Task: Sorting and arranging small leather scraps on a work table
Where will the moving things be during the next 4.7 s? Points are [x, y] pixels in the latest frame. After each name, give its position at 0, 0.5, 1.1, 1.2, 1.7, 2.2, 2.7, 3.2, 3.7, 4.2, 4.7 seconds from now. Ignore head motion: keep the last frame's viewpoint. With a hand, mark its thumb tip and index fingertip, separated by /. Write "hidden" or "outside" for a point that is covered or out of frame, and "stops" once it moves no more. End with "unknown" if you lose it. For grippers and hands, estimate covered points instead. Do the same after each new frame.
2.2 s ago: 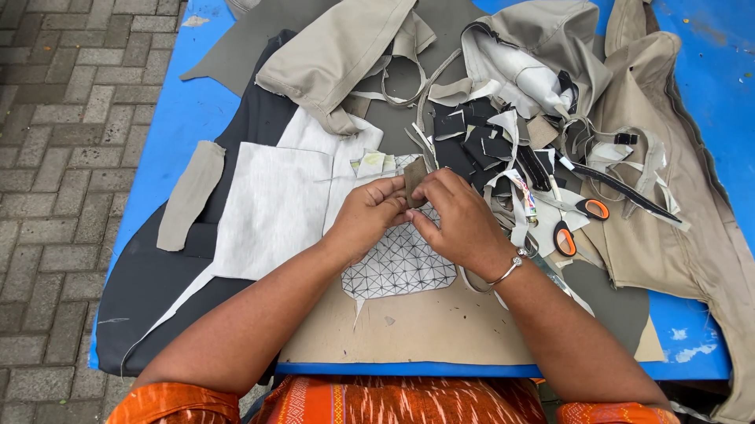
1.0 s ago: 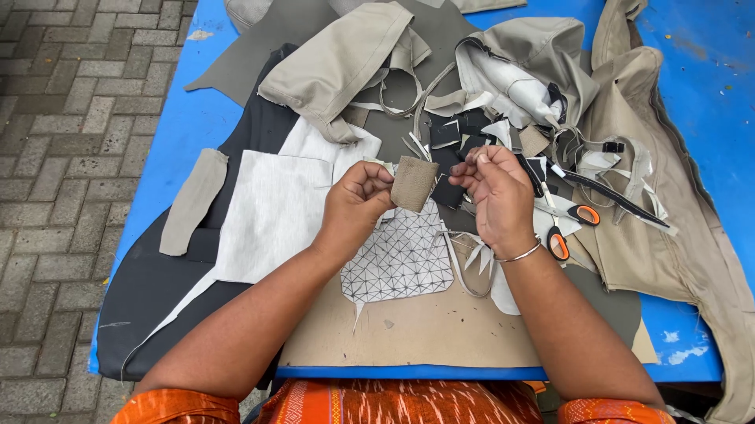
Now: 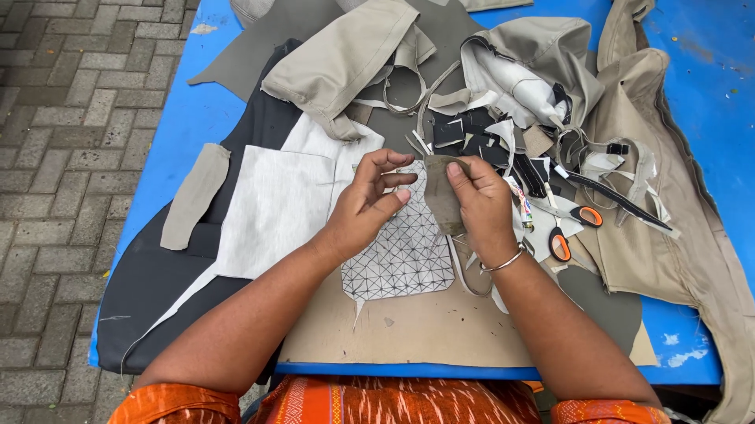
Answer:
brown square leather scrap: [444, 194] [352, 178] [339, 178] stops
black scrap with grid-marked backing: hidden [448, 192] [428, 184] [414, 185] [416, 181] [410, 187] [410, 186] [402, 180] stops
left hand: [405, 191]/[401, 161] [333, 171]/[350, 156] [410, 205]/[407, 188] [417, 199]/[415, 195] [419, 200]/[418, 192] [408, 203]/[410, 196] [406, 195]/[411, 197] [401, 191]/[405, 192] [399, 189]/[402, 194] [399, 193]/[400, 191] [399, 200]/[400, 198]
right hand: [458, 162]/[451, 165] [451, 173]/[451, 167] [439, 181]/[435, 178] [430, 185]/[423, 179] [421, 199]/[421, 194] [418, 198]/[419, 190] [414, 200]/[417, 191] [409, 195]/[409, 185] [410, 192]/[406, 189] [407, 193]/[404, 190] [414, 194]/[409, 194]

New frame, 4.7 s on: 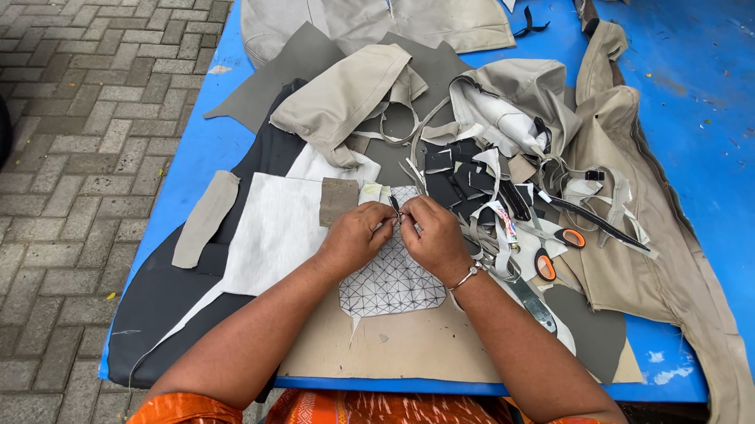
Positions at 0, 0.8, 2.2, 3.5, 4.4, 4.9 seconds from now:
black scrap with grid-marked backing: [395, 207] [394, 221] [332, 198] stops
black scrap with pale backing: hidden hidden [402, 203] [415, 202] [381, 212] [380, 209]
left hand: [394, 221]/[394, 218] [395, 221]/[396, 215] [394, 207]/[395, 204] [405, 225]/[396, 205] [357, 195]/[364, 180] [384, 208]/[394, 193]
right hand: [407, 215]/[403, 215] [419, 204]/[413, 198] [421, 206]/[420, 206] [418, 209]/[421, 185] [461, 185]/[459, 179] [478, 178]/[474, 177]

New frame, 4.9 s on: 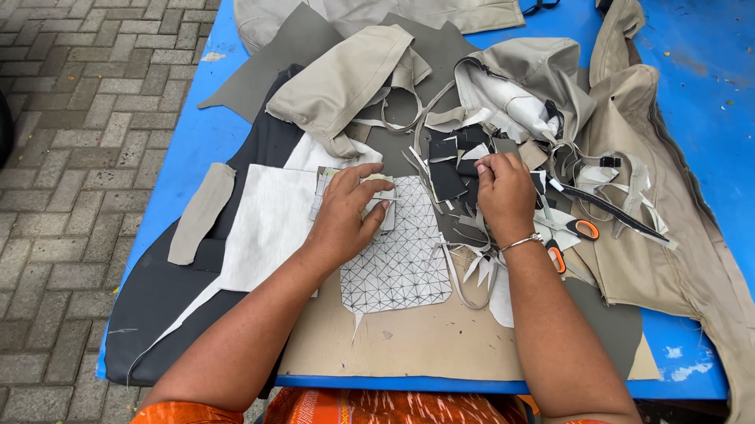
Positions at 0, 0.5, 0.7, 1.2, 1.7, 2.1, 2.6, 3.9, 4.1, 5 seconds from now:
black scrap with pale backing: [470, 168] [475, 164] [432, 183] [406, 192] [403, 187] [404, 190] [404, 192] [360, 213] [365, 229] hidden
black scrap with yellow-edged white backing: hidden hidden hidden hidden hidden hidden hidden [447, 181] [446, 182] [395, 191]
left hand: [384, 202]/[394, 186] [393, 210]/[401, 195] [402, 213]/[400, 185] [400, 206]/[396, 197] [403, 206]/[405, 194] [408, 210]/[406, 198] [407, 208]/[408, 200] [356, 192]/[357, 172] [375, 204]/[369, 192] [397, 205]/[392, 221]
right hand: [483, 168]/[479, 167] [481, 163]/[480, 160] [448, 181]/[442, 174] [420, 194]/[423, 183] [418, 200]/[415, 199] [418, 202]/[413, 204] [420, 201]/[416, 209] [404, 219]/[401, 214] [463, 196]/[454, 172] [407, 200]/[406, 203]

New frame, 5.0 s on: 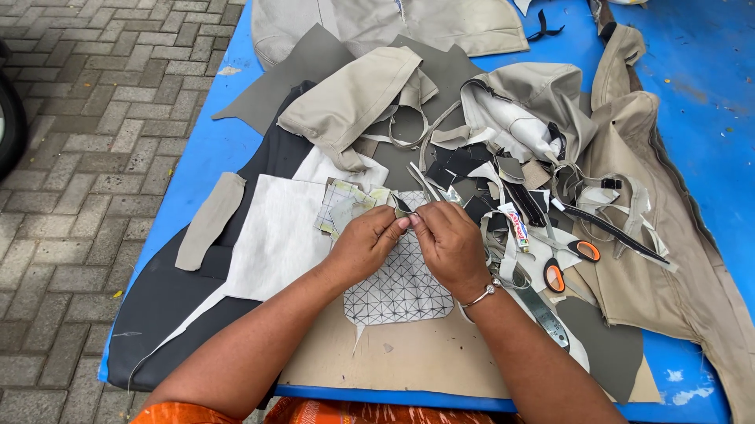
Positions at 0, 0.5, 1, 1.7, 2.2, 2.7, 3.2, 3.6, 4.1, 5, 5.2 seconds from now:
black scrap with yellow-edged white backing: [402, 206] [420, 199] [389, 209] [384, 213] [371, 206] [358, 199] [358, 199] [358, 199] hidden hidden hidden
small black scrap with pale backing: hidden hidden hidden [413, 182] [403, 206] [415, 212] [413, 223] [411, 219] [382, 232] hidden hidden
left hand: [404, 220]/[398, 235] [401, 222]/[389, 193] [369, 199]/[379, 197] [397, 214]/[395, 194] [397, 206]/[393, 194] [416, 230]/[409, 212] [406, 235]/[407, 219] [408, 232]/[403, 211] [377, 198]/[386, 193] [404, 218]/[405, 213] [405, 216]/[406, 210]
right hand: [414, 215]/[413, 217] [447, 199]/[441, 214] [446, 187]/[449, 180] [428, 216]/[419, 190] [418, 221]/[413, 203] [421, 215]/[424, 207] [419, 227]/[417, 212] [422, 224]/[418, 197] [391, 244]/[403, 225] [431, 208]/[434, 197] [409, 224]/[419, 203]

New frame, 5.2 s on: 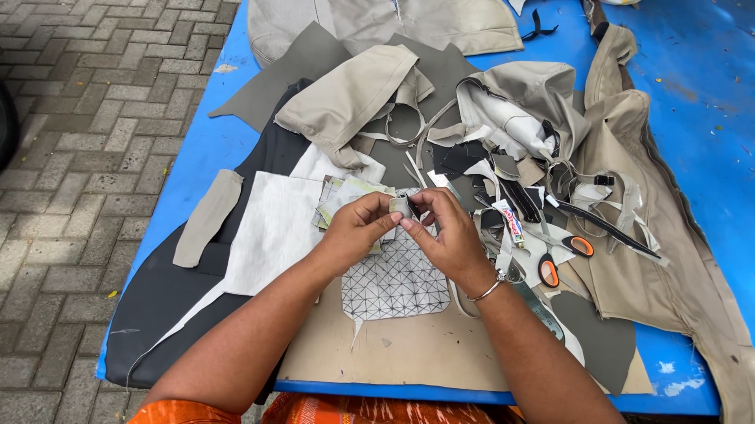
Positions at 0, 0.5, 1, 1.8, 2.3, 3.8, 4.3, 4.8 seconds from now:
small black and gray scrap: [401, 207] [369, 204] hidden hidden hidden hidden hidden hidden
black scrap with gray backing: hidden hidden [440, 169] [417, 213] [415, 216] [426, 212] [404, 218] [399, 225]
left hand: [401, 212]/[402, 206] [358, 204]/[365, 192] [377, 215]/[380, 201] [407, 218]/[406, 216] [413, 225]/[409, 215] [415, 223]/[419, 212] [386, 207]/[391, 204] [367, 208]/[371, 181]
right hand: [405, 220]/[415, 199] [417, 210]/[417, 204] [445, 186]/[452, 160] [423, 214]/[435, 189] [419, 225]/[420, 218] [426, 218]/[423, 221] [424, 223]/[421, 231] [417, 234]/[415, 225]

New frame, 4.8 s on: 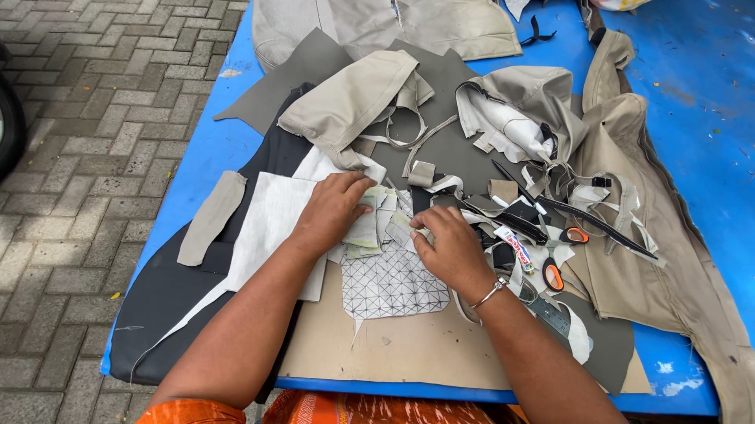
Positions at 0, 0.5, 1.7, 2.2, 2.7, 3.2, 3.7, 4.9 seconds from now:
gray rectangular leather scrap: [421, 173] [421, 173] [435, 203] [403, 220] [408, 229] [357, 205] hidden [356, 198]
small dark gray leather scrap: hidden hidden hidden hidden hidden hidden [442, 207] [408, 209]
left hand: [368, 210]/[371, 184] [399, 226]/[397, 211] [366, 201]/[373, 192] [398, 223]/[402, 210] [399, 246]/[403, 200] [356, 232]/[361, 213] [381, 215]/[376, 188] [408, 227]/[409, 227]
right hand: [416, 236]/[414, 226] [425, 230]/[420, 225] [443, 203]/[450, 188] [416, 230]/[407, 209] [443, 224]/[435, 176] [438, 222]/[437, 202] [447, 202]/[445, 195] [419, 231]/[418, 222]

